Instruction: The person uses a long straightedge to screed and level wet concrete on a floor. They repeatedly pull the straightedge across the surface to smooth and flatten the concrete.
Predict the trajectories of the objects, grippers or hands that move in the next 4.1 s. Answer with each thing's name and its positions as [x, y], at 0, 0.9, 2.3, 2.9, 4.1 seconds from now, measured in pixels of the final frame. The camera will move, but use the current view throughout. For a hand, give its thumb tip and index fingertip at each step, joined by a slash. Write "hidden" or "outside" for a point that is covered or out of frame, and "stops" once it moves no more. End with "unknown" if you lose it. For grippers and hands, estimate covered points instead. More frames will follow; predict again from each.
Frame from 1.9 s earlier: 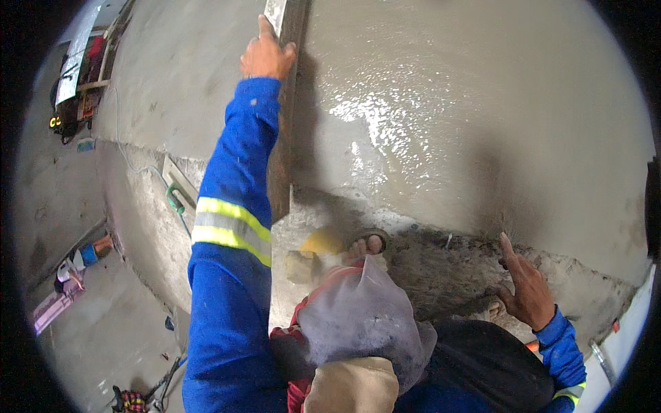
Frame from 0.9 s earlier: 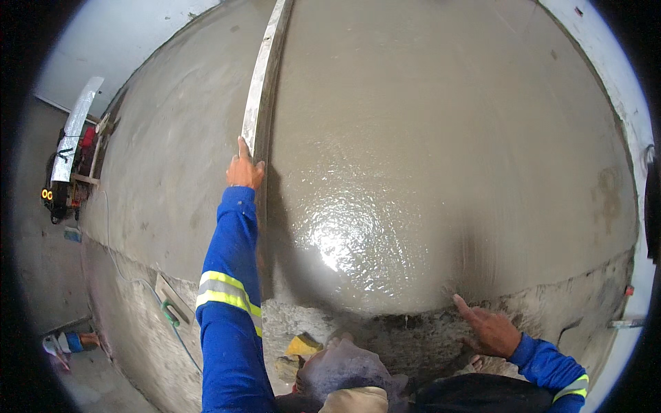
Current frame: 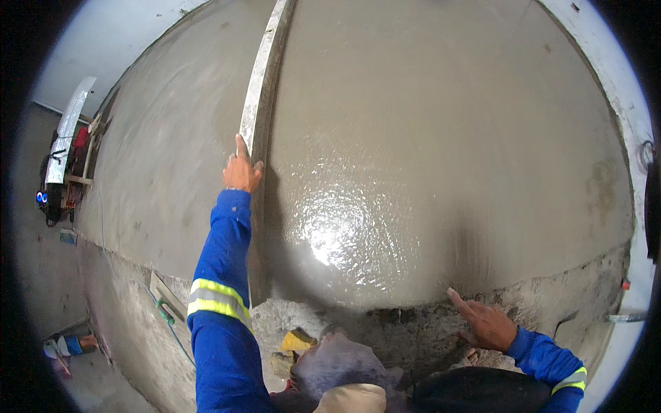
long aluminum straightedge: [257, 124] [268, 120] [290, 121] [303, 107] [316, 105]
left hand: [259, 165]/[235, 134] [269, 164]/[246, 130] [286, 163]/[265, 129] [298, 154]/[279, 116] [309, 153]/[293, 112]

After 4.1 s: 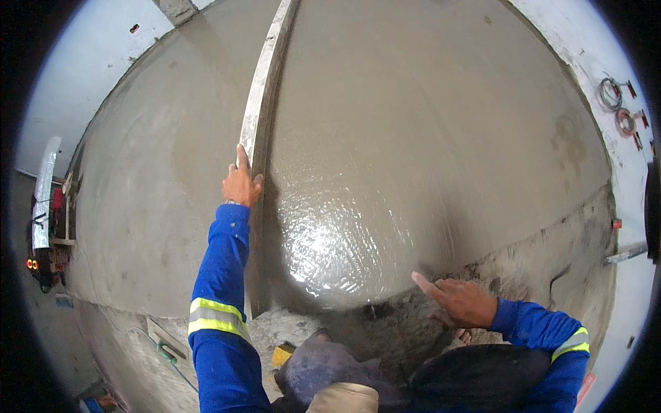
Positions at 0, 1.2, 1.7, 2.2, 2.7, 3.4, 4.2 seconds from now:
long aluminum straightedge: [255, 132] [259, 120] [259, 160] [264, 103] [270, 137] [276, 132] [306, 145]
left hand: [258, 178]/[236, 144] [256, 163]/[238, 129] [258, 216]/[233, 183] [267, 136]/[249, 106] [270, 184]/[254, 146] [279, 172]/[258, 141] [313, 169]/[294, 138]
right hand: [443, 311]/[420, 275] [449, 313]/[429, 277] [444, 317]/[428, 275] [449, 315]/[432, 275] [434, 314]/[420, 274] [438, 324]/[427, 280] [453, 327]/[445, 282]

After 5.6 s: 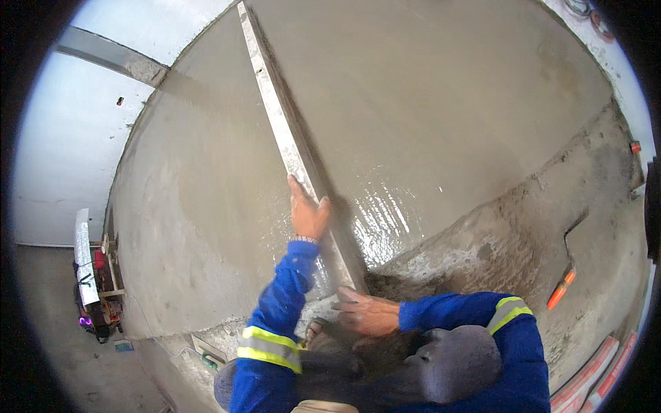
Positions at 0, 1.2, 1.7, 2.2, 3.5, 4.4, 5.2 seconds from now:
long aluminum straightedge: [294, 160] [309, 123] [308, 106] [318, 106] [336, 94] [353, 80] [359, 71]
left hand: [327, 199]/[286, 178] [319, 149]/[289, 128] [319, 134]/[290, 113] [328, 134]/[299, 112] [351, 123]/[318, 100] [359, 110]/[328, 89] [367, 102]/[336, 79]
right hand: [355, 332]/[354, 322] [351, 280]/[352, 275] [351, 266]/[354, 261] [361, 264]/[364, 258] [380, 257]/[386, 250] [392, 235]/[399, 233] [397, 229]/[403, 225]

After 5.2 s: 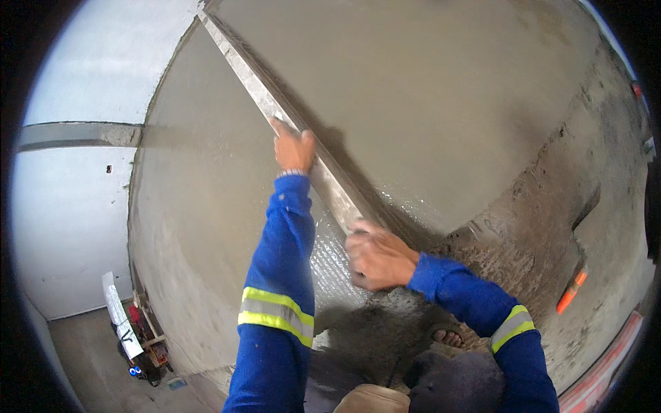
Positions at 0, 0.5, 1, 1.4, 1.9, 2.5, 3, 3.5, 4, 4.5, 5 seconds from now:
long aluminum straightedge: [280, 114] [283, 102] [288, 102] [287, 94] [287, 92] [288, 92] [293, 96] [297, 96] [296, 92] stops
left hand: [309, 136]/[270, 121] [308, 123]/[271, 110] [315, 124]/[275, 108] [315, 113]/[277, 102] [320, 116]/[280, 101] [330, 120]/[284, 105] [328, 117]/[284, 102] [317, 121]/[281, 107] stops
right hand: [357, 281]/[366, 272] [355, 261]/[363, 254] [365, 271]/[372, 262] [362, 253]/[371, 249] [371, 260]/[377, 255] [382, 263]/[382, 252] [375, 255]/[370, 247] [385, 249]/[368, 206] [382, 256]/[365, 209] [376, 246]/[361, 211] [374, 245]/[358, 209]

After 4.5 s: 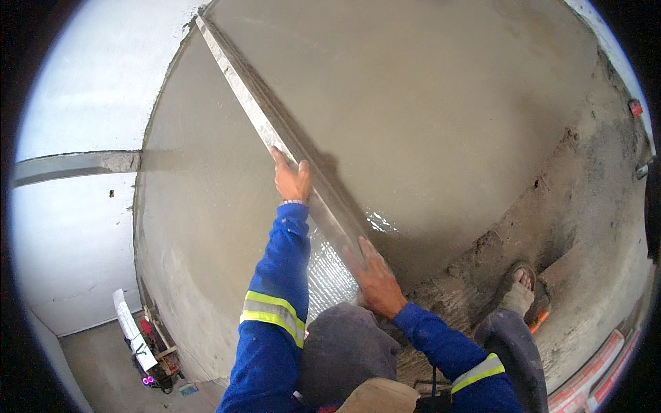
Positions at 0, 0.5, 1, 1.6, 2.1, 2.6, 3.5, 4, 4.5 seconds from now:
long aluminum straightedge: [281, 142] [279, 141] [281, 145] [281, 148] [277, 147] [278, 148] [279, 151] [285, 153] [296, 157]
left hand: [304, 163]/[269, 149] [303, 160]/[269, 147] [307, 163]/[272, 148] [308, 165]/[273, 149] [308, 162]/[271, 145] [308, 160]/[271, 144] [305, 158]/[269, 141] [314, 156]/[275, 139] [330, 159]/[285, 141]
right hand: [364, 277]/[349, 250] [362, 275]/[347, 248] [365, 278]/[348, 252] [363, 283]/[345, 256] [361, 290]/[345, 257] [363, 288]/[345, 259] [360, 290]/[343, 262] [370, 295]/[351, 266] [382, 308]/[365, 273]

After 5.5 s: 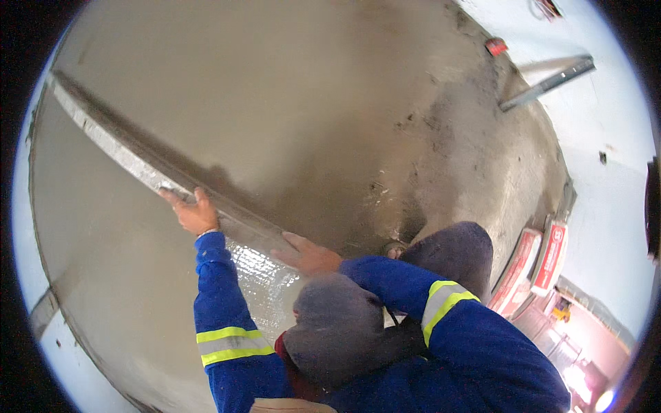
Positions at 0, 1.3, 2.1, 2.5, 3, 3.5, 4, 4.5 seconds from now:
long aluminum straightedge: [168, 182] [162, 173] [164, 169] [161, 167] [162, 168] [157, 168] [162, 171] [164, 173]
right hand: [297, 272]/[273, 252] [301, 271]/[274, 246] [302, 263]/[278, 237] [300, 259]/[276, 239] [308, 269]/[278, 238] [305, 268]/[276, 237] [307, 268]/[277, 239] [314, 269]/[284, 243]

